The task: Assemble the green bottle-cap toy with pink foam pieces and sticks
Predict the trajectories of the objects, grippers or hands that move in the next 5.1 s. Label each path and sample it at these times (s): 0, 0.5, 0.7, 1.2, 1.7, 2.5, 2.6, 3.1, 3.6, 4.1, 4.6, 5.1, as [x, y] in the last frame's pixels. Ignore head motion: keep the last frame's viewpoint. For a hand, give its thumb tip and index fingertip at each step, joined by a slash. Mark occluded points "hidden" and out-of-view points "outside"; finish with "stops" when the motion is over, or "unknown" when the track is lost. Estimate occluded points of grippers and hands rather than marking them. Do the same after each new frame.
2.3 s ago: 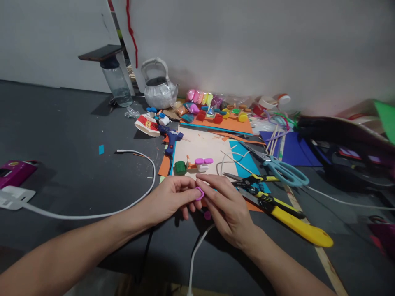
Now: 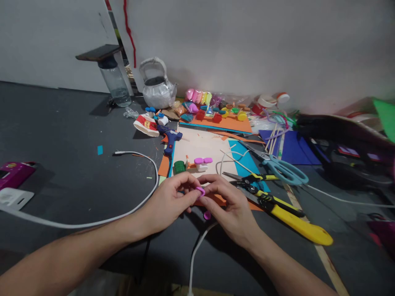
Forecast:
left hand: [204, 190]/[201, 192] [202, 191]/[203, 193] [205, 192]/[203, 192] [197, 191]/[199, 192] [195, 195]/[200, 196] [197, 197]/[199, 200] [197, 197]/[199, 200] [199, 196]/[202, 200] [199, 189]/[205, 190] [200, 190]/[200, 185] [197, 192]/[201, 182] [200, 190]/[199, 187]
right hand: [200, 196]/[200, 199] [201, 194]/[200, 198] [202, 192]/[201, 196] [200, 198]/[198, 196] [201, 197]/[199, 197] [201, 196]/[201, 198] [201, 196]/[202, 200] [204, 192]/[205, 195] [208, 192]/[203, 189] [207, 200]/[196, 189] [205, 200]/[193, 190] [204, 201]/[196, 190]

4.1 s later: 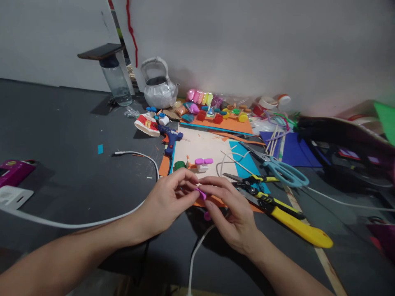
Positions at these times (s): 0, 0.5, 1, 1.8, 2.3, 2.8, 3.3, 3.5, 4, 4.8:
pink curved foam piece: [202, 194] [200, 195] [200, 193] [201, 193] [200, 193] [200, 190] [197, 190] [186, 172] [180, 165] [188, 177]
green bottle-cap and stick toy: [192, 167] [192, 167] [192, 167] [192, 167] [192, 167] [192, 167] [192, 167] [192, 167] [190, 165] [195, 175]
left hand: [200, 191]/[201, 186] [198, 193]/[202, 183] [201, 191]/[200, 188] [204, 193]/[202, 194] [209, 189]/[202, 197] [206, 188]/[201, 196] [204, 187]/[200, 194] [191, 170]/[191, 172] [182, 164]/[183, 167] [190, 176]/[189, 179]
right hand: [208, 201]/[196, 190] [205, 201]/[194, 190] [205, 202]/[197, 191] [203, 198]/[196, 188] [205, 199]/[193, 181] [205, 201]/[195, 180] [205, 200]/[195, 180] [208, 194]/[198, 181] [211, 182]/[204, 172] [220, 167]/[217, 159]

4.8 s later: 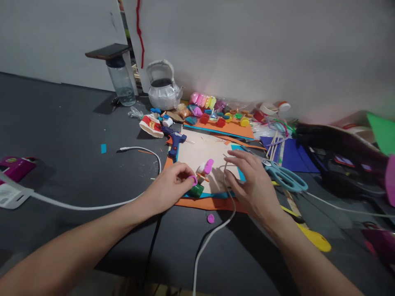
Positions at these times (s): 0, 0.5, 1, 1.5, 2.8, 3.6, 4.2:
pink curved foam piece: [194, 180] [204, 190] [202, 191] [201, 187] stops
left hand: [197, 179]/[195, 182] [205, 188]/[203, 186] [202, 189]/[201, 189] [201, 184]/[197, 185] [205, 183]/[202, 182] [205, 182]/[205, 182] [206, 184]/[205, 181]
right hand: [225, 171]/[222, 162] [204, 192]/[206, 198] [215, 186]/[214, 194] [206, 185]/[202, 182] stops

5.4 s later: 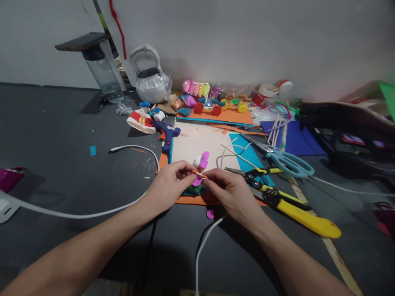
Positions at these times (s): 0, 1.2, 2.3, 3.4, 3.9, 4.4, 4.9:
pink curved foam piece: [197, 182] [198, 184] [196, 182] [197, 181] [198, 181] [198, 181] [204, 173]
left hand: [199, 176]/[199, 175] [201, 177]/[202, 178] [194, 189]/[197, 181] [197, 186]/[197, 182] [198, 185]/[198, 182] [188, 179]/[198, 176] [195, 174]/[202, 172]
right hand: [203, 179]/[198, 181] [202, 177]/[198, 182] [203, 182]/[200, 187] [204, 181]/[200, 187] [201, 179]/[199, 185] [199, 196]/[200, 181] [207, 191]/[205, 182]

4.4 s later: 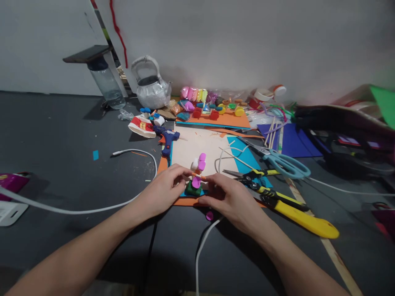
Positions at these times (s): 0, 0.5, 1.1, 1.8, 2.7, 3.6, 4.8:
pink curved foam piece: [196, 183] [202, 175] [218, 180] [217, 193] [216, 203] [208, 199] [209, 198]
green bottle-cap and stick toy: [196, 177] [200, 174] [212, 184] [207, 187] [205, 193] stops
left hand: [187, 181]/[196, 178] [193, 175]/[200, 174] [203, 180]/[215, 176] [205, 194]/[212, 188] [210, 202]/[221, 195] [205, 189]/[215, 190] [206, 191]/[215, 192]
right hand: [198, 197]/[199, 183] [204, 192]/[202, 184] [216, 207]/[213, 193] [233, 185]/[231, 171] [215, 195]/[218, 195] [214, 193]/[213, 193] [212, 191]/[213, 197]

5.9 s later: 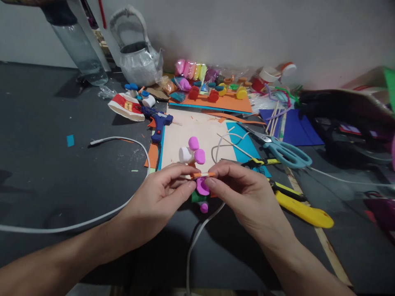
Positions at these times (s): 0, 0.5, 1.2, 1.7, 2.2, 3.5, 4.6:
pink curved foam piece: [202, 187] [201, 188] [201, 187] [200, 187] [200, 188] [201, 189] [208, 180]
green bottle-cap and stick toy: [197, 174] [196, 174] [197, 175] [196, 177] [196, 179] [201, 185] [208, 187]
left hand: [199, 179]/[204, 175] [197, 183]/[203, 174] [204, 186]/[196, 178] [199, 179]/[195, 179] [200, 180]/[195, 181] [204, 181]/[197, 184] [192, 183]/[199, 180]
right hand: [202, 178]/[205, 183] [201, 181]/[205, 178] [202, 181]/[203, 181] [201, 178]/[203, 181] [204, 176]/[204, 183] [206, 180]/[199, 183] [202, 218]/[201, 180]

